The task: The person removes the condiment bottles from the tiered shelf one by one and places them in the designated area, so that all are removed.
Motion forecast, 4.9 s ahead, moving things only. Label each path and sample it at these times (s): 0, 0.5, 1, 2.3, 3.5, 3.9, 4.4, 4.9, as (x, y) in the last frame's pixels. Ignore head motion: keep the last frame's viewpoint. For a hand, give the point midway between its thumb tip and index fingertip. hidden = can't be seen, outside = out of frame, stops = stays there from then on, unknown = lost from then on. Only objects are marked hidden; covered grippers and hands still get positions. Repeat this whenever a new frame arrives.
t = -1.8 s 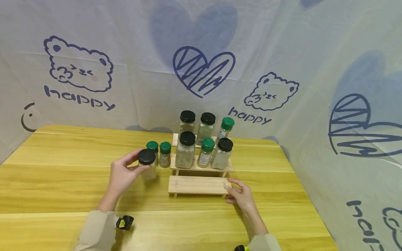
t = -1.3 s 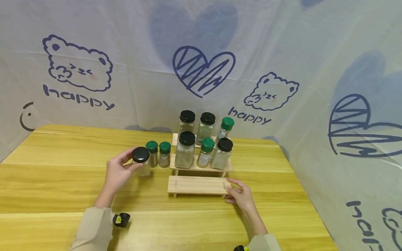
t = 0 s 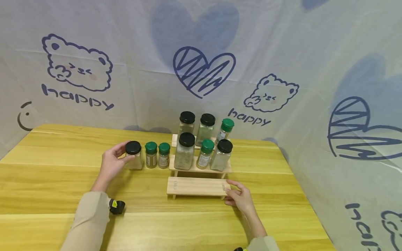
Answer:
left hand: (135, 148) (137, 147) (138, 145) (135, 146) (139, 149) (149, 152) (159, 151) (168, 148)

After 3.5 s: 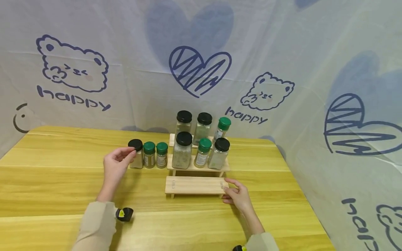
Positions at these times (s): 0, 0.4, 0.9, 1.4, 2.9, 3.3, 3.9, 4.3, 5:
left hand: (137, 149) (146, 152) (157, 151) (166, 148) (181, 143) (183, 144) (183, 146) (183, 147) (177, 147)

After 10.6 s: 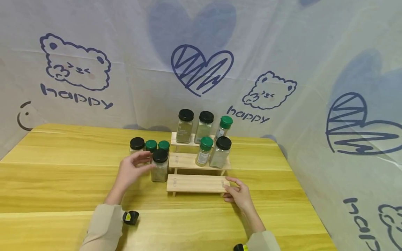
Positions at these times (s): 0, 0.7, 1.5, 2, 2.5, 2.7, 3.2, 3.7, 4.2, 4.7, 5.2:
left hand: (155, 157) (152, 160) (162, 161) (169, 159) (178, 158) (182, 157) (188, 155) (194, 149) (201, 145) (205, 146) (206, 146)

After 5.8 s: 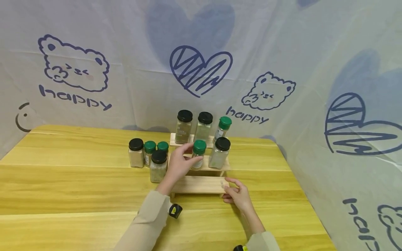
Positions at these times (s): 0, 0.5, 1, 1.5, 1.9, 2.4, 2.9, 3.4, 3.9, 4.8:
small green-capped spice bottle: (198, 155) (192, 157) (187, 162) (180, 167) (171, 166) (162, 169) (152, 169) (144, 170) stops
left hand: (200, 149) (194, 151) (189, 157) (182, 161) (173, 161) (165, 164) (153, 164) (147, 164) (144, 162) (145, 161)

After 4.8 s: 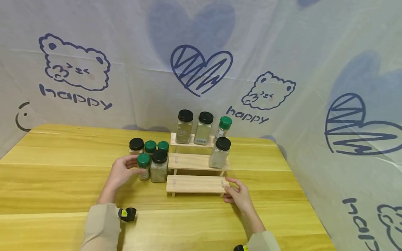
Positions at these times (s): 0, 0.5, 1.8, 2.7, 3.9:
left hand: (146, 160) (144, 160) (146, 167) (168, 164) (196, 155)

